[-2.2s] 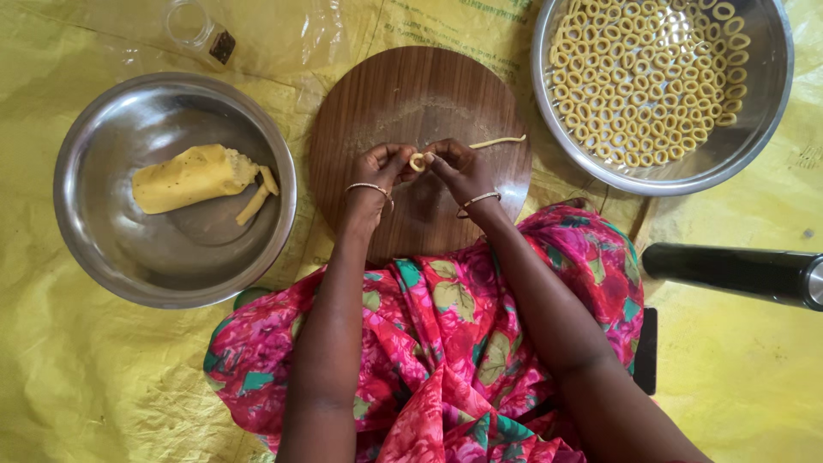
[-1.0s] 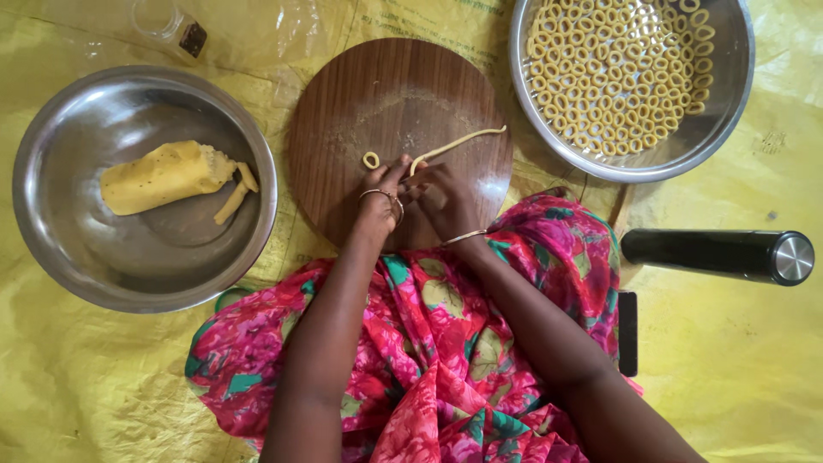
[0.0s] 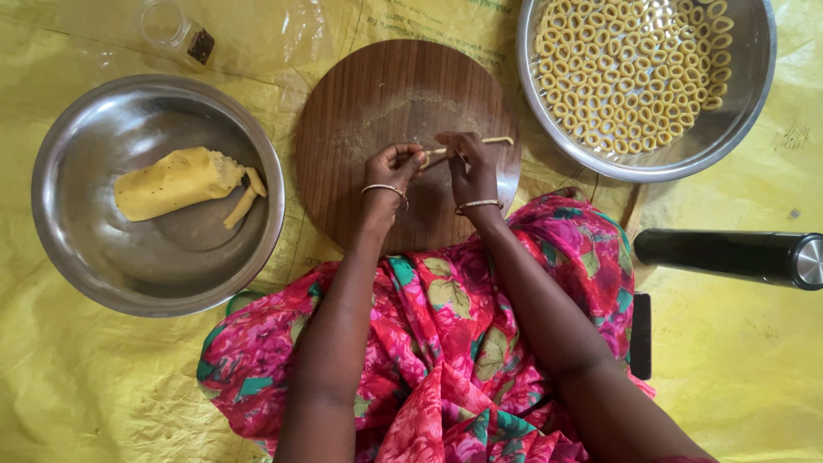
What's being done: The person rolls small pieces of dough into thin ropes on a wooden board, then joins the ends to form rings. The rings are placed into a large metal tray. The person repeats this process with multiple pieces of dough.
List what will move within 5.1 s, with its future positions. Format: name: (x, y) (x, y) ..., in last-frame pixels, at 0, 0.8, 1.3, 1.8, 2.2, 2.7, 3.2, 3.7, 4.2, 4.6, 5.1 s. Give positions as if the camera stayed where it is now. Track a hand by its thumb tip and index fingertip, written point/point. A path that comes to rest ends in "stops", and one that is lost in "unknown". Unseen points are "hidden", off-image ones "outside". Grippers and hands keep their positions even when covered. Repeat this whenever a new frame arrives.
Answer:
small dough ring: hidden (403, 144) (418, 150) (417, 151) (391, 142) (375, 139) (373, 146) (371, 152) hidden hidden hidden
thin dough rope: (460, 148) (482, 144) (481, 143) (481, 143) (481, 143) (477, 145) (411, 137) (431, 126) (432, 144) stops
left hand: (423, 155)/(420, 148) (405, 139)/(398, 134) (410, 145)/(409, 137) (412, 144)/(413, 138) (384, 136)/(383, 126) (382, 141)/(373, 123) (382, 154)/(377, 119) (399, 137)/(415, 148) (406, 141)/(411, 134) (413, 142)/(416, 137) (418, 145)/(415, 135)
right hand: (450, 151)/(441, 137) (427, 157)/(419, 145) (422, 150)/(423, 138) (427, 149)/(426, 138) (427, 157)/(421, 142) (420, 158)/(420, 148) (427, 131)/(432, 120) (431, 121)/(436, 117) (436, 144)/(434, 139) (427, 151)/(426, 138) (424, 148)/(417, 131)

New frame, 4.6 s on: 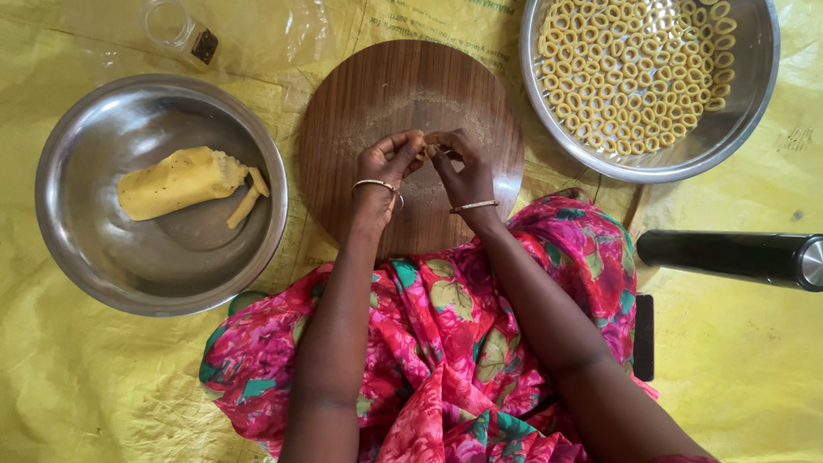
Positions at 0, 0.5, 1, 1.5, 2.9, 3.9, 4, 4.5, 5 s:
small dough ring: (426, 150) (420, 147) (399, 135) (417, 142) (417, 157) (419, 169) stops
small dough ring: hidden hidden hidden hidden hidden (429, 143) (429, 144) (424, 145) (399, 140)
thin dough rope: (435, 143) (433, 143) (431, 143) hidden (456, 120) hidden hidden hidden (445, 138)
left hand: (417, 141)/(419, 136) (422, 145)/(419, 134) (393, 128)/(389, 119) (407, 135)/(408, 129) (414, 156)/(414, 150) (415, 138)/(420, 134) (419, 142)/(420, 135) (422, 145)/(421, 138) (395, 133)/(395, 127)
right hand: (430, 150)/(430, 137) (428, 147)/(421, 130) (429, 144)/(432, 124) (430, 142)/(427, 139) (462, 118)/(458, 104) (430, 143)/(435, 132) (428, 145)/(433, 136) (429, 150)/(428, 136) (447, 138)/(451, 127)

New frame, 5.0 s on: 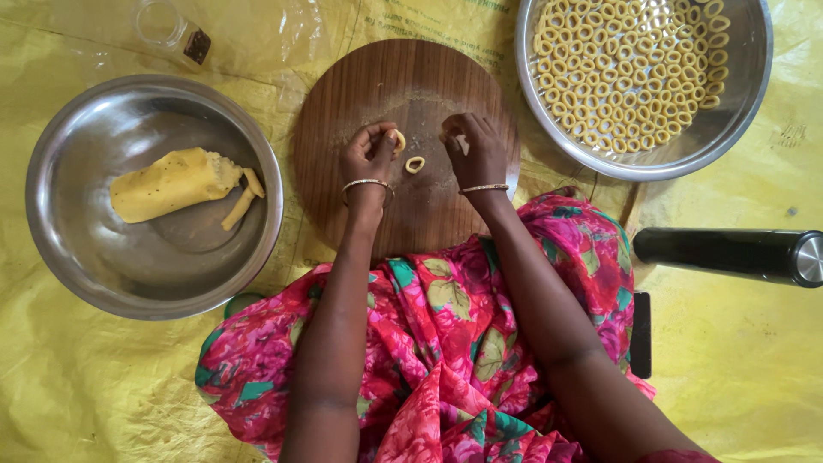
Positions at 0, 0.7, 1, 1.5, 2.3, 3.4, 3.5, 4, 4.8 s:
small dough ring: (397, 140) (419, 148) (420, 148) (419, 146) (455, 114) hidden hidden hidden hidden
left hand: (393, 133)/(393, 127) (411, 139)/(411, 136) (408, 141)/(412, 134) (409, 142)/(410, 135) (419, 146)/(406, 129) (429, 144)/(423, 135) (428, 144)/(423, 135) (427, 142)/(422, 135) (401, 134)/(405, 132)
right hand: (445, 137)/(450, 127) (421, 145)/(425, 133) (429, 145)/(428, 132) (436, 138)/(430, 128) (463, 127)/(469, 117) (546, 75)/(551, 74) (550, 74)/(554, 73) (553, 75)/(550, 74) (430, 170)/(425, 158)

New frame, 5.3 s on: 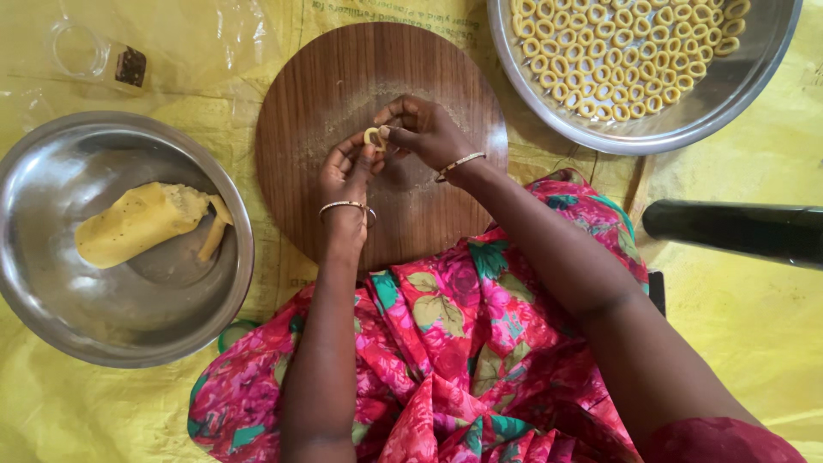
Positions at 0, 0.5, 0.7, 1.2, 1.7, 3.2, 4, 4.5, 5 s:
small dough ring: (347, 162) (347, 162) (347, 162) (347, 162) (347, 162) (347, 162) (364, 142) (554, 53) hidden
small dough ring: (374, 138) (374, 142) (374, 143) (489, 39) hidden hidden hidden hidden hidden
left hand: (369, 147)/(367, 135) (361, 145)/(364, 140) (360, 145)/(362, 141) (376, 145)/(360, 127) (370, 143)/(366, 133) (338, 164)/(331, 155) (357, 146)/(348, 132) (362, 148)/(353, 136) (365, 144)/(356, 133)
right hand: (388, 132)/(383, 122) (386, 127)/(378, 127) (383, 137)/(377, 134) (493, 49)/(509, 42) (532, 48)/(534, 44) (467, 65)/(458, 63) (373, 142)/(369, 137) (550, 61)/(555, 57) (541, 67)/(542, 66)

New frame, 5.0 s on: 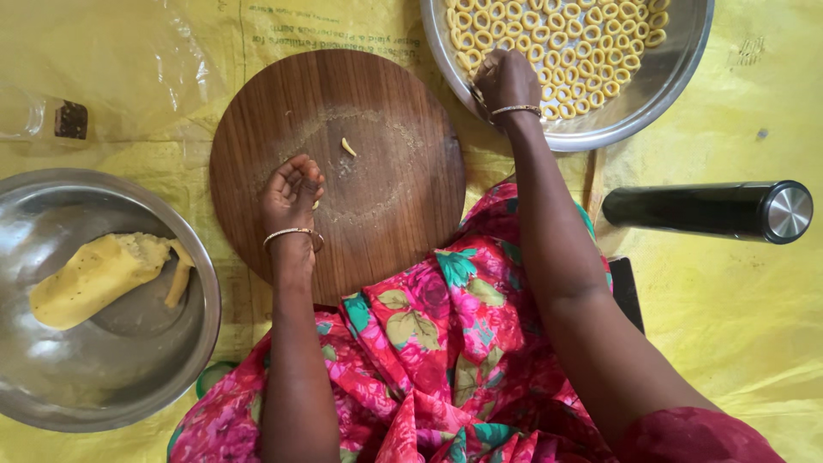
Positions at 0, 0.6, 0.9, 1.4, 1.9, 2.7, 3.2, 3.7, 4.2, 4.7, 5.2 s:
small dough ring: (315, 205) (315, 205) (315, 205) (312, 170) (385, 108) hidden hidden hidden hidden hidden hidden
short thick dough piece: (181, 251) (181, 251) (181, 251) (181, 251) (181, 251) (181, 251) (181, 251) (181, 251) (190, 243) (263, 226) (354, 203)
left hand: (316, 170)/(306, 160) (299, 171)/(294, 162) (291, 202)/(288, 199) (304, 172)/(292, 166) (314, 178)/(304, 156) (319, 174)/(317, 166) (315, 177)/(312, 167) (333, 186)/(330, 174) (202, 249)/(186, 250) (170, 248)/(148, 255) (354, 221)/(338, 201)
right hand: (485, 75)/(486, 73) (489, 68)/(486, 66) (482, 63)/(481, 54) (339, 168)/(331, 149) (399, 117)/(401, 96) (497, 93)/(505, 87) (496, 89)/(504, 81) (346, 168)/(342, 146) (351, 158)/(352, 155) (369, 149)/(363, 142) (367, 202)/(353, 191)

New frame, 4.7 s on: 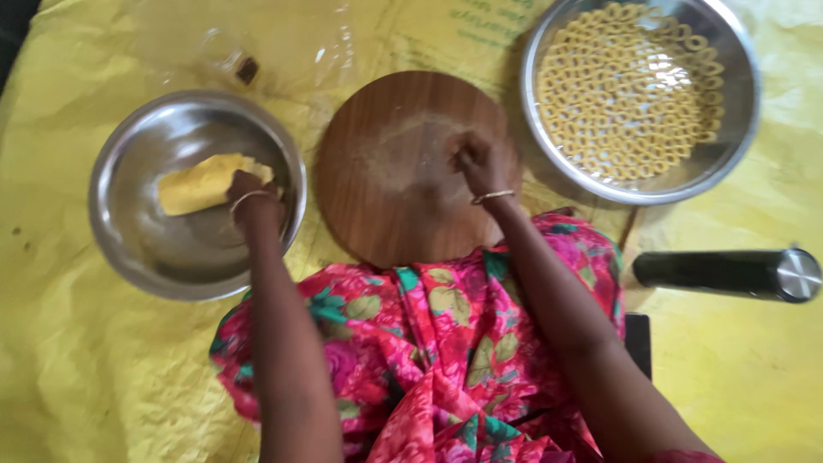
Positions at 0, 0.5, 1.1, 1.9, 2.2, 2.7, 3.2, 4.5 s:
short thick dough piece: (360, 179) (442, 174) (442, 175) (442, 177) (427, 162) (436, 163) (444, 163) (421, 141)
left hand: (273, 186)/(254, 186) (436, 188)/(431, 167) (344, 129)/(349, 122) (361, 128)/(366, 121) (359, 128)/(366, 125) (376, 129)/(382, 122) (376, 129)/(381, 124) (393, 155)/(383, 142)
right hand: (457, 150)/(453, 144) (448, 182)/(437, 173) (416, 209)/(430, 169) (419, 220)/(416, 182) (444, 162)/(435, 144) (407, 90)/(423, 52) (410, 204)/(420, 163) (423, 156)/(430, 132)

